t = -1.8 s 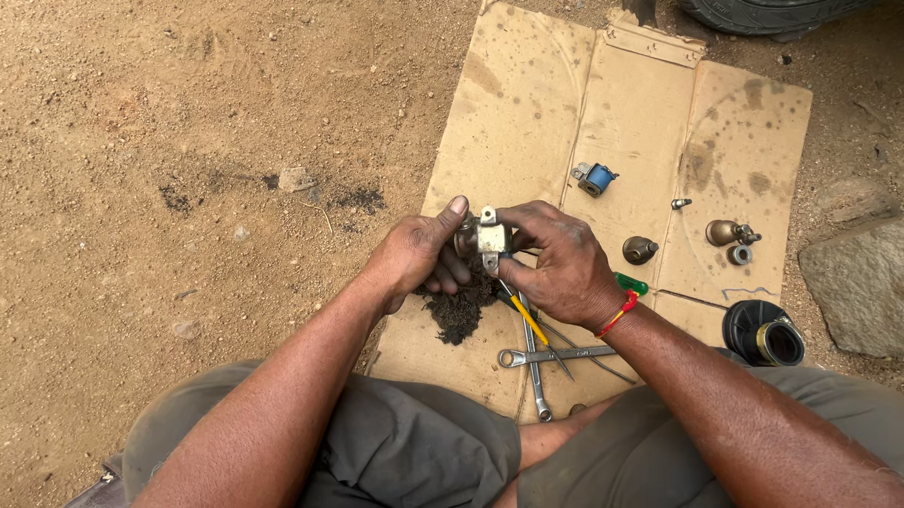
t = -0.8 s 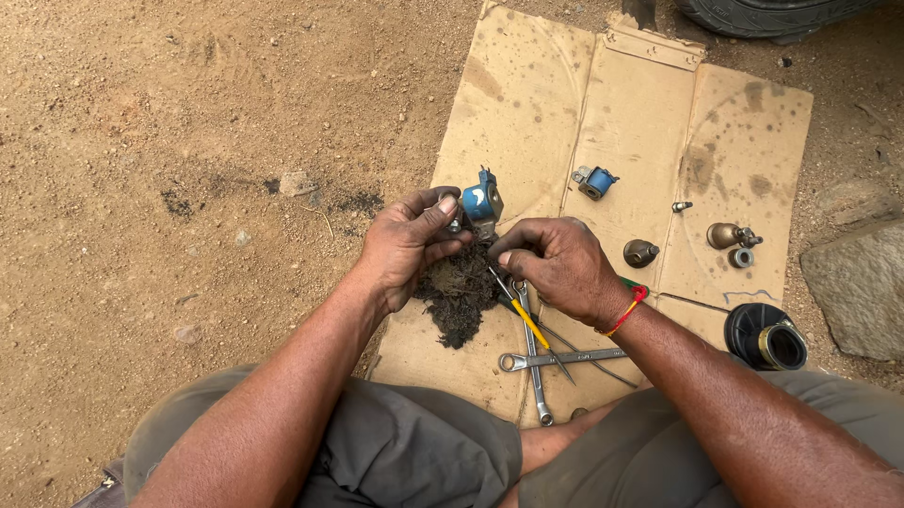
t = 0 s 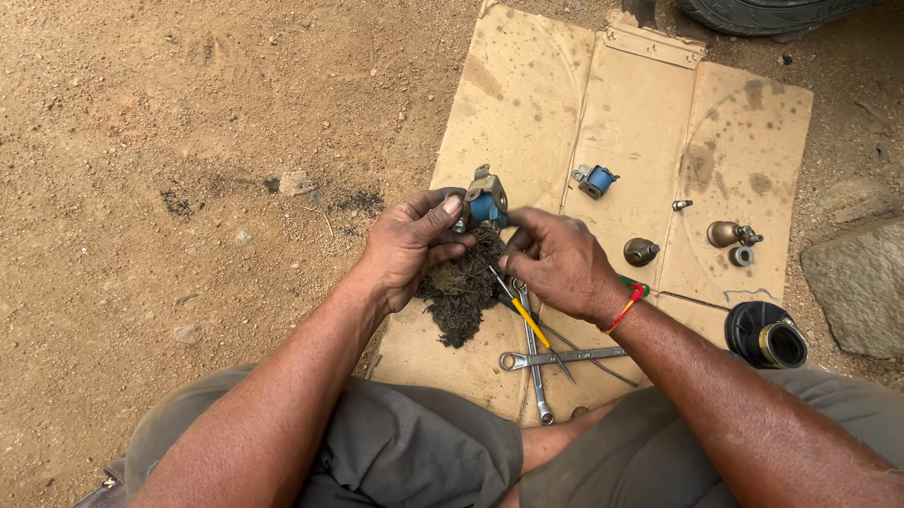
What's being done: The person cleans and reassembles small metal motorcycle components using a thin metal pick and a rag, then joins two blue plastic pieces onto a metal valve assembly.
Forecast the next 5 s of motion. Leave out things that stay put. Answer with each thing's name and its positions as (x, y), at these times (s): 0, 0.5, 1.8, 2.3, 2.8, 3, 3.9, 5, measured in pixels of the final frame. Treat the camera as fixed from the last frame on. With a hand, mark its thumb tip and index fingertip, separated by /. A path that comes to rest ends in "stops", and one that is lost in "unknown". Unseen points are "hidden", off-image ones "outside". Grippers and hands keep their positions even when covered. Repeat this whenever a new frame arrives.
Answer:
blue solenoid coil on metal valve assembly: (482, 205) (502, 234) (486, 224) (484, 223) (483, 222) (485, 225) (481, 212) (439, 245)
left hand: (453, 201)/(464, 197) (475, 222)/(478, 212) (456, 205)/(462, 202) (456, 201)/(463, 201) (456, 204)/(463, 204) (458, 208)/(463, 207) (453, 204)/(457, 203) (426, 201)/(459, 217)
right hand: (504, 259)/(495, 230) (527, 241)/(498, 191) (526, 258)/(508, 226) (521, 267)/(505, 245) (523, 265)/(503, 241) (520, 260)/(495, 217) (511, 270)/(483, 226) (693, 195)/(704, 187)

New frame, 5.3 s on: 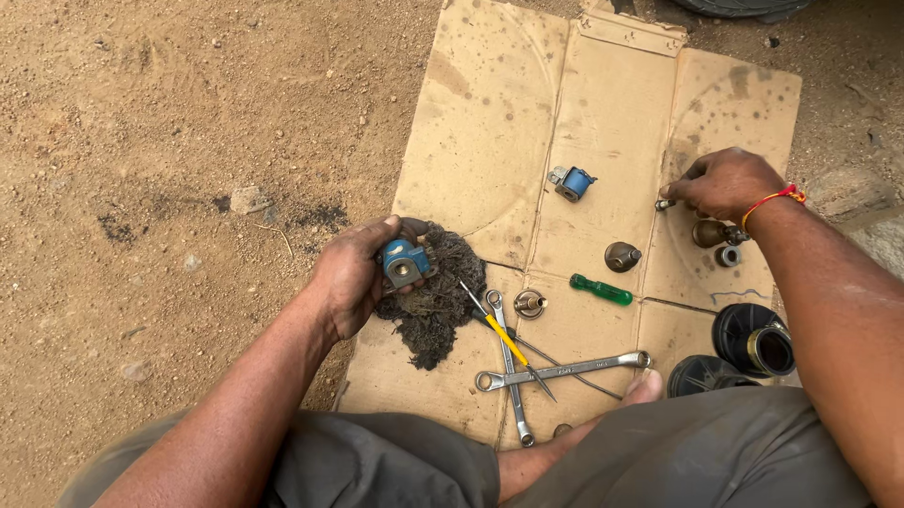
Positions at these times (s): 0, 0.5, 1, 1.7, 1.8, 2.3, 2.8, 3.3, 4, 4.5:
blue solenoid coil on metal valve assembly: (404, 264) (410, 263) (412, 269) (416, 252) (415, 252) (413, 241) (429, 260) (434, 242) (432, 252) (436, 253)
small silver bolt: (662, 205) (633, 209) (622, 207) (608, 204) (606, 203) (554, 178) (455, 274) (450, 252) (448, 255) (451, 260)
left hand: (387, 221)/(420, 232) (393, 220)/(427, 233) (397, 222)/(431, 237) (401, 217)/(420, 224) (403, 218)/(422, 223) (392, 211)/(413, 219) (396, 240)/(412, 231) (415, 226)/(417, 211) (419, 230)/(424, 230) (425, 238)/(418, 219)
right hand: (665, 197)/(684, 194) (639, 211)/(641, 199) (598, 218)/(592, 215) (636, 189)/(633, 179) (619, 202)/(614, 191) (561, 184)/(559, 170) (459, 287)/(464, 263) (454, 262)/(458, 246) stops

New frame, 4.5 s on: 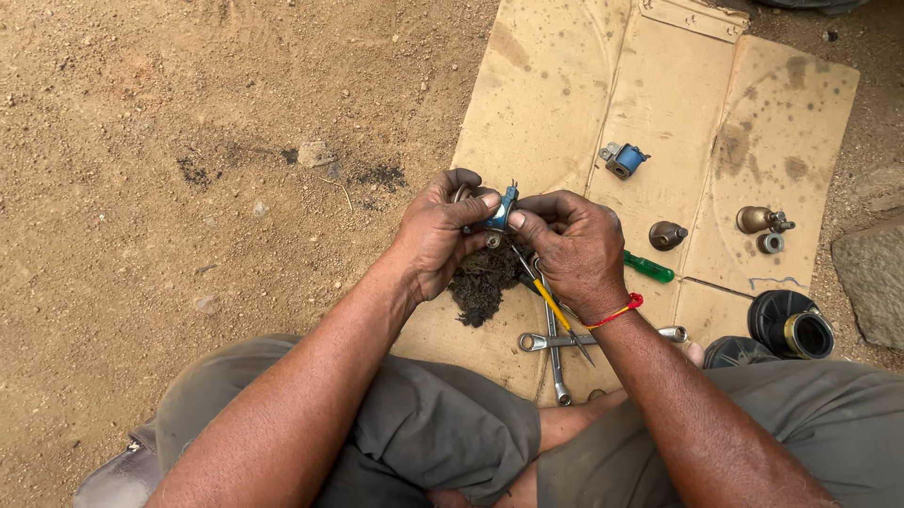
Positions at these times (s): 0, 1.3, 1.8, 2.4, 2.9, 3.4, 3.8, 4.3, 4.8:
right hand: (513, 216)/(518, 211) (506, 224)/(522, 215) (507, 214)/(516, 238) (498, 225)/(518, 228) (500, 225)/(516, 221) (508, 214)/(523, 238) (505, 225)/(519, 228) stops

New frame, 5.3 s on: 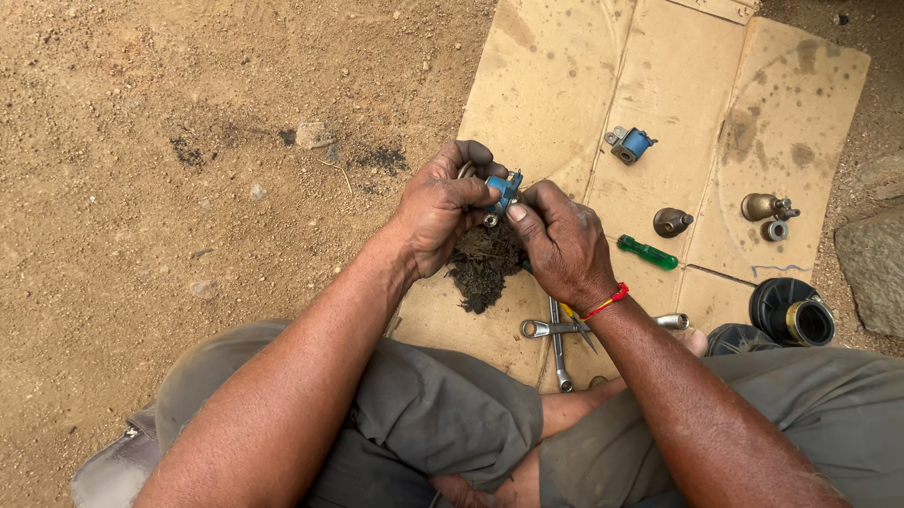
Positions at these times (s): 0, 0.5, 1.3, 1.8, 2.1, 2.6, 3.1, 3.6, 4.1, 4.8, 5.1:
blue solenoid coil on metal valve assembly: (499, 193) (499, 194) (496, 189) (504, 189) (502, 186) (490, 187) (470, 170) (468, 165) (464, 200) (463, 193) (457, 202)
dark greasy rag: (484, 262) (484, 262) (484, 262) (484, 262) (484, 262) (488, 256) (482, 244) (484, 243) (477, 257) (474, 258) (469, 268)
left hand: (490, 191)/(489, 158) (492, 190)/(492, 156) (488, 191)/(487, 154) (500, 212)/(503, 167) (499, 207)/(494, 166) (494, 210)/(480, 163) (480, 190)/(455, 163) (477, 187)/(451, 155) (473, 222)/(455, 197) stops
right hand: (512, 206)/(527, 214) (516, 205)/(524, 224) (519, 199)/(520, 222) (531, 203)/(521, 212) (523, 210)/(516, 225) (529, 234)/(537, 231) (493, 264)/(505, 251) (509, 200)/(526, 192) (490, 188)/(485, 181) (483, 247)/(485, 183) (477, 250)/(475, 178)

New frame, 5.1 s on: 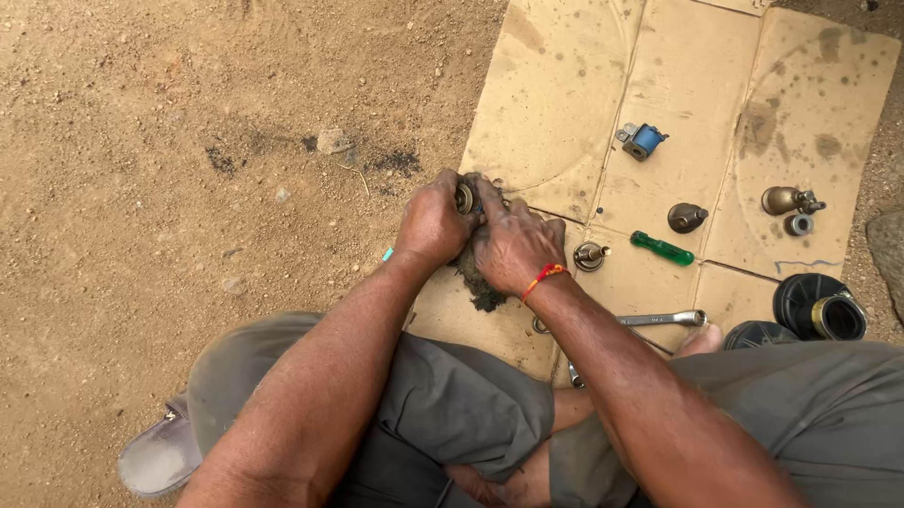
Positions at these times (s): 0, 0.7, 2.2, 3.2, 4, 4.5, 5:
blue solenoid coil on metal valve assembly: (468, 199) (469, 193) (479, 192) (477, 203) (488, 202) (484, 202) (482, 190)
dark greasy rag: (477, 261) (478, 259) (468, 278) (481, 278) (476, 283) (474, 283) (459, 283)
right hand: (486, 244)/(484, 175) (485, 263)/(499, 174) (486, 246)/(501, 235) (497, 185)/(498, 184) (521, 211)/(523, 214) (501, 223)/(499, 189) (497, 274)/(490, 259)

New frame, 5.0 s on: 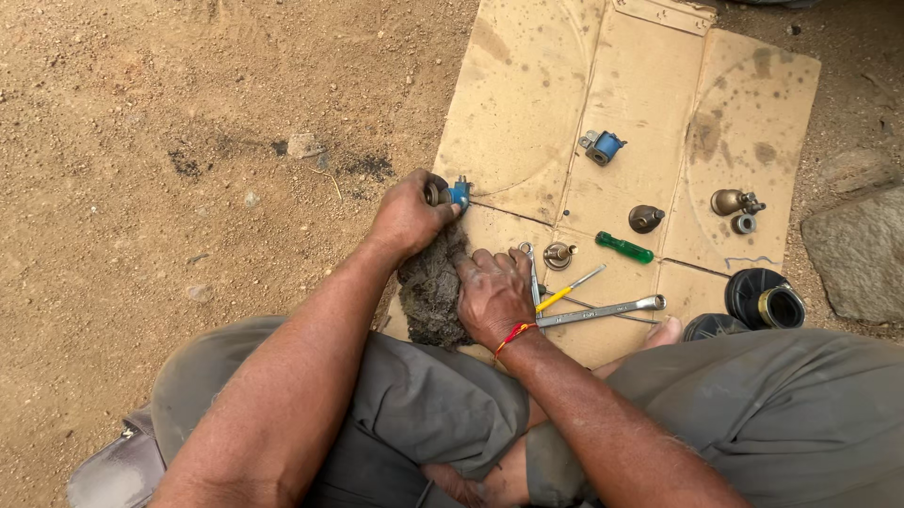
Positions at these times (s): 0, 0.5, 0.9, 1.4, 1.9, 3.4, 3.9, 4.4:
blue solenoid coil on metal valve assembly: (453, 195) (455, 203) (459, 213) (455, 216) (454, 205) (447, 210) (440, 206) (454, 212)
dark greasy rag: (434, 285) (436, 288) (448, 290) (437, 291) (440, 289) (445, 290) (443, 292) (451, 291)
left hand: (459, 212)/(438, 191) (459, 206)/(441, 196) (454, 199)/(442, 203) (455, 202)/(444, 207) (447, 194)/(442, 197) (430, 190)/(432, 193) (435, 186)/(442, 193) (442, 188)/(442, 194)
right hand: (471, 276)/(463, 262) (456, 248)/(472, 223) (482, 204)/(486, 201) (460, 228)/(464, 220) (459, 223)/(462, 211) (474, 196)/(484, 184) (449, 196)/(457, 197) (474, 180)/(478, 179)

